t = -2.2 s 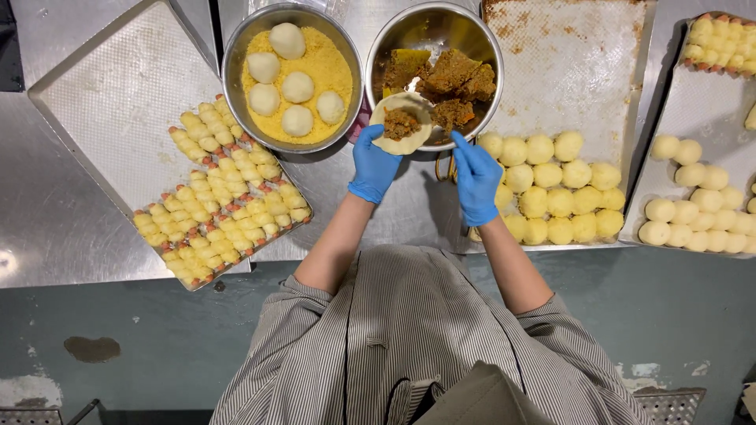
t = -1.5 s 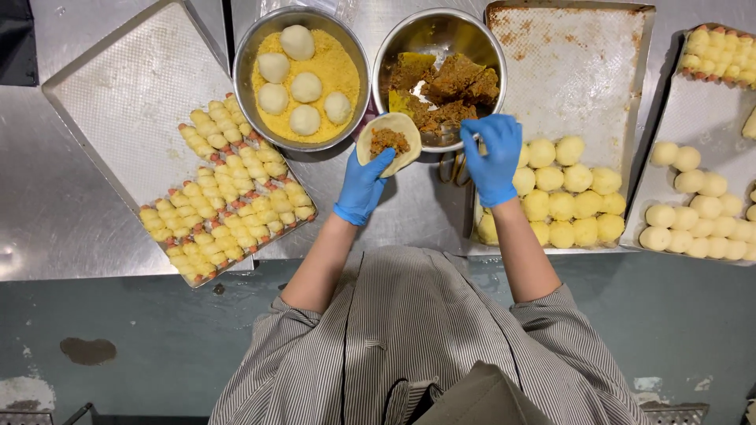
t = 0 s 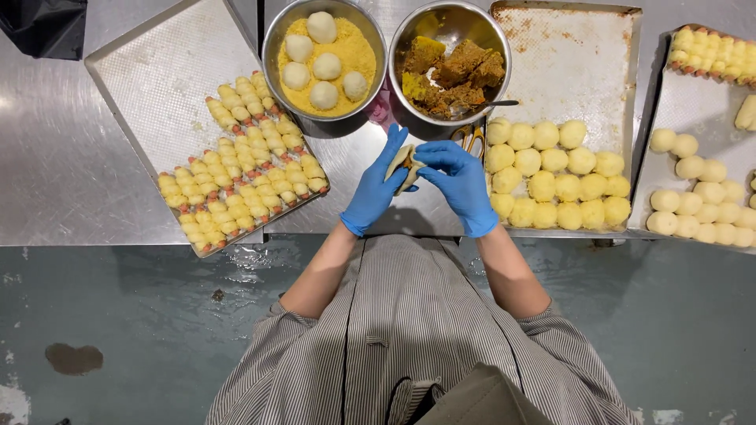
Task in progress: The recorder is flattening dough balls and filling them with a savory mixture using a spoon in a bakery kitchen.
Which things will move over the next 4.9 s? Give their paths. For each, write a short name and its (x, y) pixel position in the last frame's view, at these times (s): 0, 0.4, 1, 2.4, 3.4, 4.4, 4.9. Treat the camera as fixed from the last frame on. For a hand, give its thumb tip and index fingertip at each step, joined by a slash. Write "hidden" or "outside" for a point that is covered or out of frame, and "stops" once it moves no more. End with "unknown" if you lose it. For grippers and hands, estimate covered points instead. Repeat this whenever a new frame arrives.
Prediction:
left hand: (403, 170)/(401, 129) (401, 174)/(414, 153) (403, 160)/(408, 142) (411, 172)/(407, 152) (394, 146)/(415, 138) (382, 131)/(401, 141) (392, 138)/(413, 132)
right hand: (423, 170)/(419, 152) (420, 180)/(420, 156) (431, 164)/(432, 140) (419, 165)/(419, 145) (405, 172)/(404, 150) (403, 172)/(391, 148) (415, 157)/(400, 141)

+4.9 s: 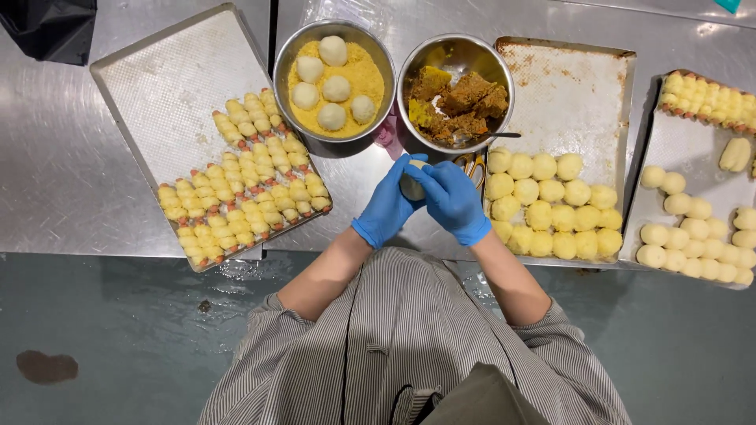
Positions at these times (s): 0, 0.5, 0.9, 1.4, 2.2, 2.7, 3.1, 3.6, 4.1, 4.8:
dough wrapper with savory filling: (413, 181) (396, 160) (390, 158) (399, 173) (415, 187) (385, 139) (353, 78) (339, 92) stops
left hand: (400, 162)/(420, 157) (383, 150)/(390, 139) (373, 149)/(382, 138) (393, 168)/(395, 143) (393, 170)/(414, 156) (379, 135)/(388, 119) (362, 93)/(365, 69) (323, 83)/(324, 63) (382, 112)/(373, 101) (498, 261)/(505, 254)
right hand: (424, 181)/(412, 164) (406, 187)/(407, 158) (401, 203)/(419, 158) (421, 185)/(422, 182) (415, 190)/(418, 169) (412, 175)/(431, 141) (431, 203)/(446, 177) (434, 216)/(449, 192) (478, 248)/(494, 229) (609, 285)/(625, 275)

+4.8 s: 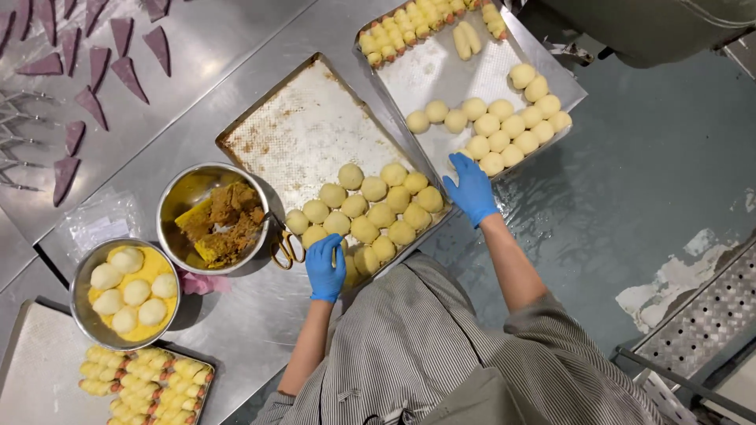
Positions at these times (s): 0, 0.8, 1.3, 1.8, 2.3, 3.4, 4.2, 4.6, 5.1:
plain dough ball: (501, 110) (507, 105) (500, 84) (251, 302) (228, 299) (218, 289) (215, 292) (222, 281) (220, 278)
left hand: (341, 247)/(339, 239) (367, 254)/(353, 230) (361, 254)/(347, 235) (258, 289)/(250, 277) (253, 296)/(243, 284) (250, 298)/(218, 278) (242, 283)/(213, 264) (252, 280)/(231, 260) (257, 291)/(238, 268)
right hand: (446, 177)/(451, 157) (497, 104)/(513, 103) (487, 92)/(510, 64) (274, 294)/(254, 264) (263, 293)/(253, 283) (261, 283)/(246, 276) (254, 285)/(231, 266) (251, 273)/(229, 257) (265, 283)/(240, 264)

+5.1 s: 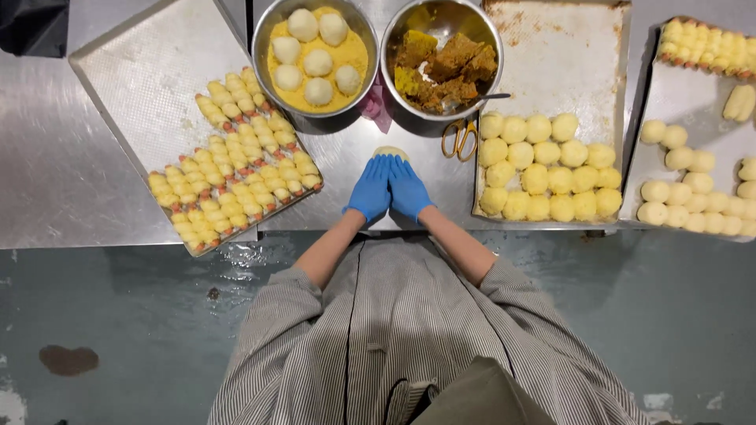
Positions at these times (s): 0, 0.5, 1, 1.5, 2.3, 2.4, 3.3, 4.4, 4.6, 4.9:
left hand: (382, 196)/(386, 165) (377, 205)/(381, 175) (378, 205)/(384, 173) (386, 182)/(391, 145) (384, 176)/(389, 145) (385, 179)/(387, 148) (376, 201)/(375, 170) (376, 204)/(378, 182) (380, 203)/(381, 182) (389, 210)/(393, 192)
right hand: (393, 195)/(387, 163) (379, 213)/(379, 179) (391, 209)/(381, 184) (398, 186)/(396, 161) (390, 184)/(391, 153) (387, 178)/(387, 152) (389, 198)/(378, 169) (400, 193)/(399, 181) (394, 184)/(397, 158) (387, 180)/(387, 157)

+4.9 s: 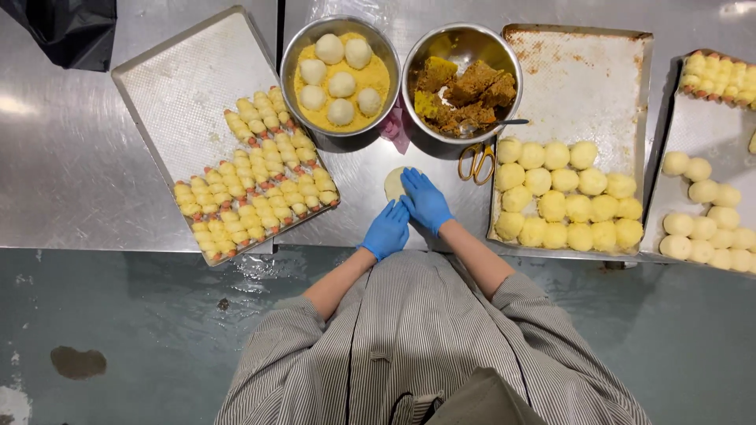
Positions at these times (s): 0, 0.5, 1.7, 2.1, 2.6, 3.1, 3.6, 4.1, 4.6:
left hand: (402, 226)/(406, 207) (407, 223)/(409, 209) (421, 216)/(402, 173) (417, 216)/(397, 173) (417, 216)/(397, 169) (402, 210)/(395, 172) (398, 200)/(398, 170) (408, 202)/(395, 169) (405, 188)/(397, 174)
right hand: (401, 196)/(402, 173) (401, 188)/(397, 171) (430, 221)/(423, 211) (409, 203)/(404, 177) (405, 201)/(405, 172) (401, 208)/(404, 170) (395, 211)/(405, 172) (410, 215)/(412, 182) (416, 229)/(416, 209)

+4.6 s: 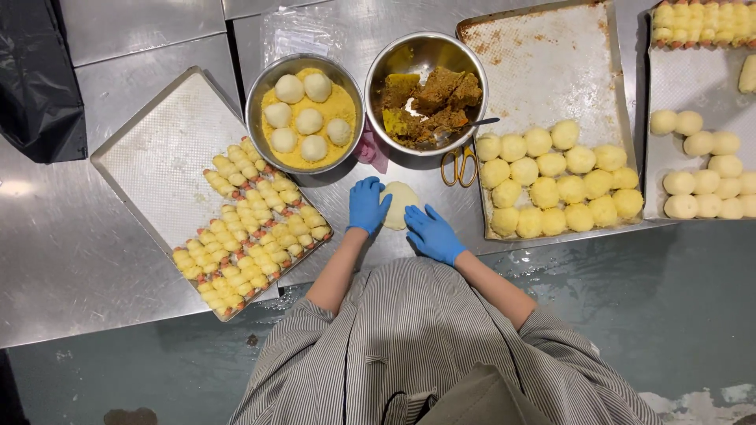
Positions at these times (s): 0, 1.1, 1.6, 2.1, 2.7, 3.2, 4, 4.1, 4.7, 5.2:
metal spoon: (468, 126) (468, 126) (468, 126) (468, 126) (468, 126) (468, 126) (468, 126) (447, 133) (420, 146) (431, 156)
plain dough ball: (398, 205) (401, 187) (401, 182) (409, 198) (411, 181) (417, 207) (378, 191) (368, 195) (386, 182) (381, 180)
left hand: (392, 196)/(382, 184) (379, 165)/(376, 174) (401, 177)/(405, 171) (377, 170)/(390, 160) (398, 167)/(393, 161) (411, 217)/(428, 185) (368, 201)/(379, 184) (354, 202)/(367, 186) (373, 185)/(386, 174) (367, 184)/(381, 173)
right hand: (408, 235)/(405, 215) (423, 162)/(428, 168) (430, 151)/(427, 125) (423, 182)/(429, 177) (437, 161)/(434, 166) (415, 176)/(428, 175) (457, 121)/(470, 104) (458, 137)/(467, 132) (433, 164)/(430, 154) (452, 168)/(437, 157)

